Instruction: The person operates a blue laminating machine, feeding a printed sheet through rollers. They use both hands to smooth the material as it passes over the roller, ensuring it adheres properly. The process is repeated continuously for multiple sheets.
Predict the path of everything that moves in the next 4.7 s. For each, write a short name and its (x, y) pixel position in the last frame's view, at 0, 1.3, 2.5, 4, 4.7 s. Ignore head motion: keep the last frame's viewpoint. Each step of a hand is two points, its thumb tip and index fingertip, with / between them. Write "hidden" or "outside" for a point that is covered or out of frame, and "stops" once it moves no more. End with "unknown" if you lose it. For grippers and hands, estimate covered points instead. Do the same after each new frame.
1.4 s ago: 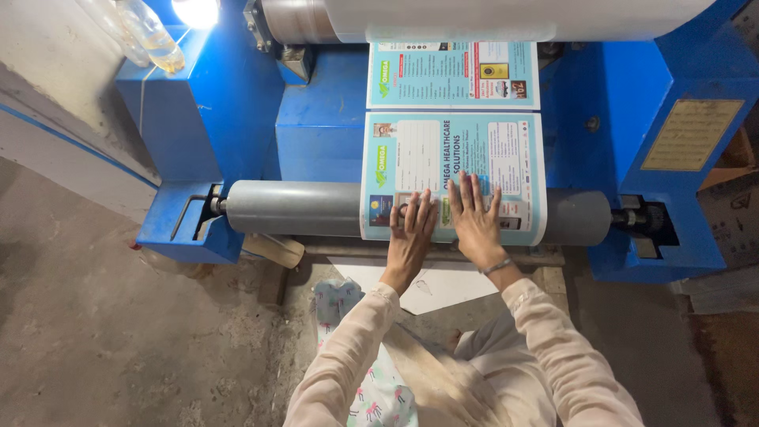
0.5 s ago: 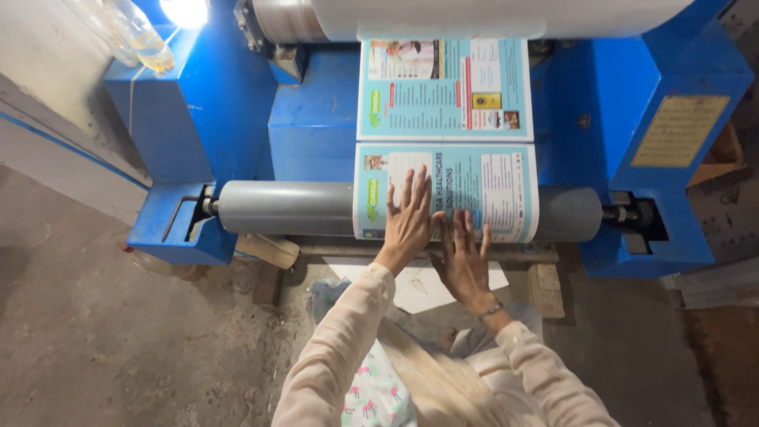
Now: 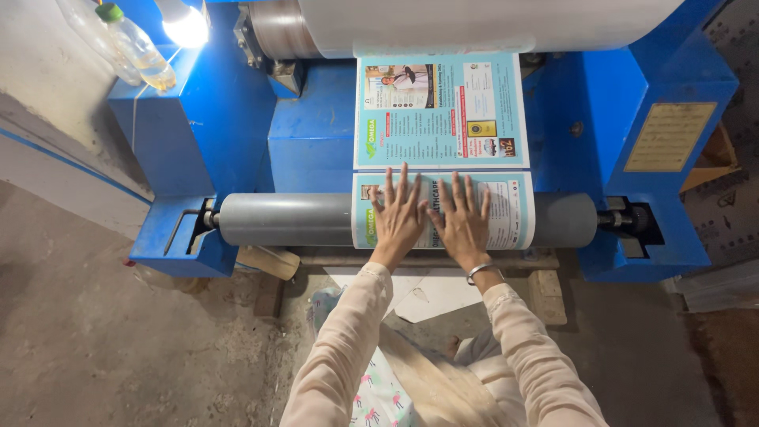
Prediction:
left hand: (424, 199)/(417, 172) (433, 228)/(411, 200) (438, 235)/(412, 207) (425, 241)/(387, 214) (433, 217)/(395, 192)
right hand: (427, 211)/(439, 179) (436, 230)/(460, 198) (442, 218)/(466, 184) (456, 204)/(500, 184) (458, 233)/(505, 212)

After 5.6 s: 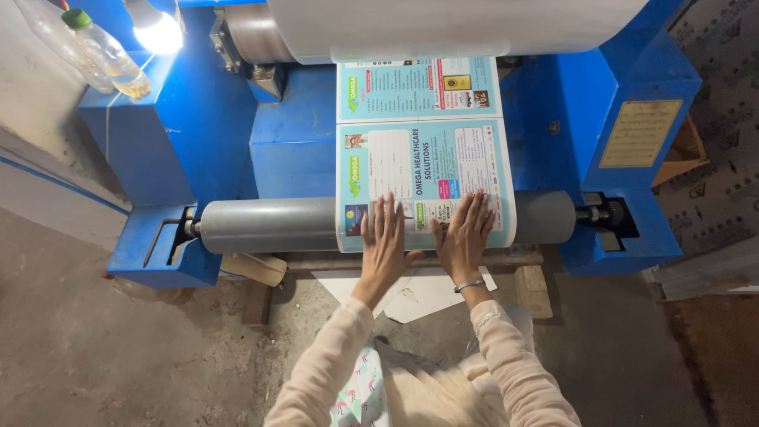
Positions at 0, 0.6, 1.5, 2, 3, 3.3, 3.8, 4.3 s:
left hand: (423, 258)/(396, 202) (410, 258)/(412, 204) (414, 257)/(411, 200) (410, 253)/(410, 221) (401, 209)/(371, 185) (401, 226)/(359, 204) (406, 202)/(373, 182) (378, 200)/(345, 181)
right hand: (432, 218)/(473, 193) (454, 258)/(467, 200) (446, 245)/(453, 219) (457, 241)/(451, 200) (421, 220)/(451, 188) (464, 222)/(508, 199) (411, 201)/(449, 173) (454, 204)/(493, 178)

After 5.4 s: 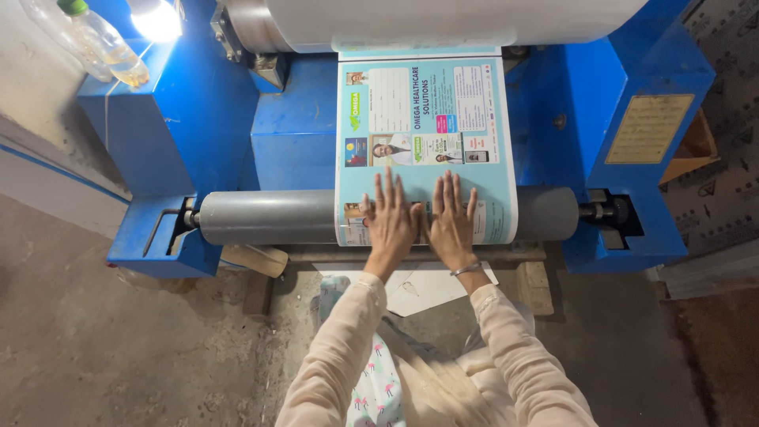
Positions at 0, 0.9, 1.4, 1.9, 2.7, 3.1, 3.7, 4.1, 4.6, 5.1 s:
left hand: (416, 203)/(393, 176) (418, 221)/(398, 191) (360, 215)/(328, 194) (374, 206)/(343, 185) (355, 200)/(318, 184) (412, 206)/(378, 180) (368, 206)/(331, 187) (412, 211)/(373, 184) (411, 241)/(374, 211) (411, 229)/(380, 194)
right hand: (419, 207)/(442, 176) (426, 219)/(451, 185) (446, 213)/(481, 181) (469, 209)/(504, 182) (470, 204)/(508, 178) (423, 208)/(454, 174) (464, 203)/(506, 173) (443, 194)/(479, 165) (433, 201)/(470, 167) (412, 223)/(443, 191)

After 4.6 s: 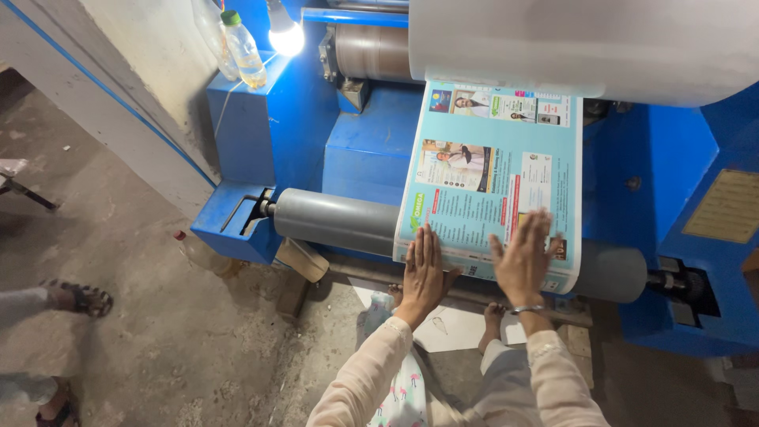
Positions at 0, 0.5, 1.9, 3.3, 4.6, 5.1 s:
left hand: (462, 270)/(431, 233) (465, 257)/(442, 218) (472, 230)/(451, 200) (471, 231)/(437, 201) (445, 203)/(417, 178) (474, 211)/(459, 183)
right hand: (492, 235)/(534, 209) (468, 251)/(504, 226) (472, 246)/(511, 222) (477, 252)/(521, 231) (529, 214)/(569, 193) (478, 218)/(506, 189)

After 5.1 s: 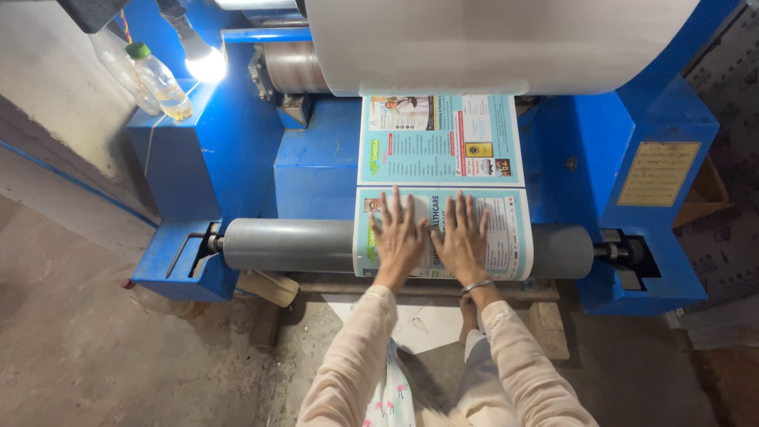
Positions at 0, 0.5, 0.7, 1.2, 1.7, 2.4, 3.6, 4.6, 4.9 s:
laminated strip of turquoise printed sheets: (441, 186) (441, 186) (440, 186) (442, 192) (442, 189) (442, 189) (440, 192) (442, 203) (448, 194)
left hand: (425, 219)/(407, 193) (415, 238)/(385, 206) (449, 248)/(430, 211) (401, 205)/(378, 179) (412, 227)/(378, 200) (435, 255)/(399, 227) (413, 231)/(396, 202) (429, 185)/(412, 157) (392, 176)/(365, 155)
right hand: (431, 225)/(452, 193) (452, 238)/(477, 202) (421, 248)/(430, 211) (470, 209)/(489, 179) (462, 230)/(494, 200) (496, 226)/(535, 207) (461, 225)/(470, 197) (436, 183)/(451, 152) (480, 177)/(512, 152)

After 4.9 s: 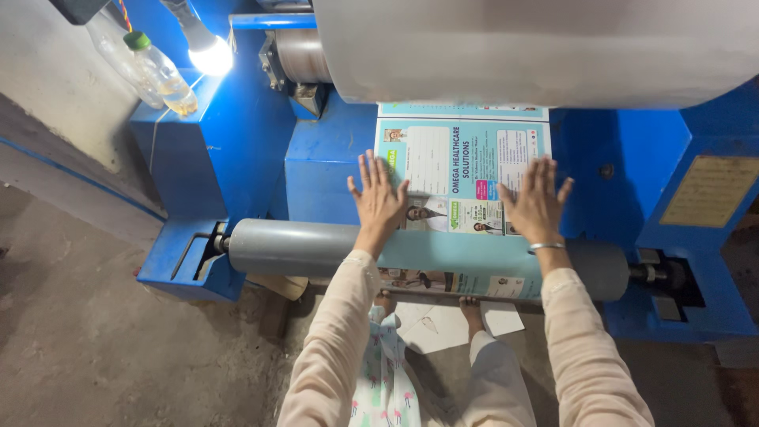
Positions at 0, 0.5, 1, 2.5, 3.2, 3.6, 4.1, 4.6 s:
left hand: (405, 178)/(376, 155) (449, 251)/(438, 220) (410, 244)/(386, 217) (416, 286)/(389, 252) (464, 249)/(433, 210) (450, 259)/(426, 223) (441, 298)/(428, 247) (433, 301)/(430, 236)
right hand: (500, 184)/(536, 156) (442, 252)/(451, 221) (507, 249)/(532, 220) (409, 260)/(429, 221) (522, 258)/(559, 235) (433, 244)/(458, 206) (441, 273)/(463, 236) (441, 297)/(459, 265)

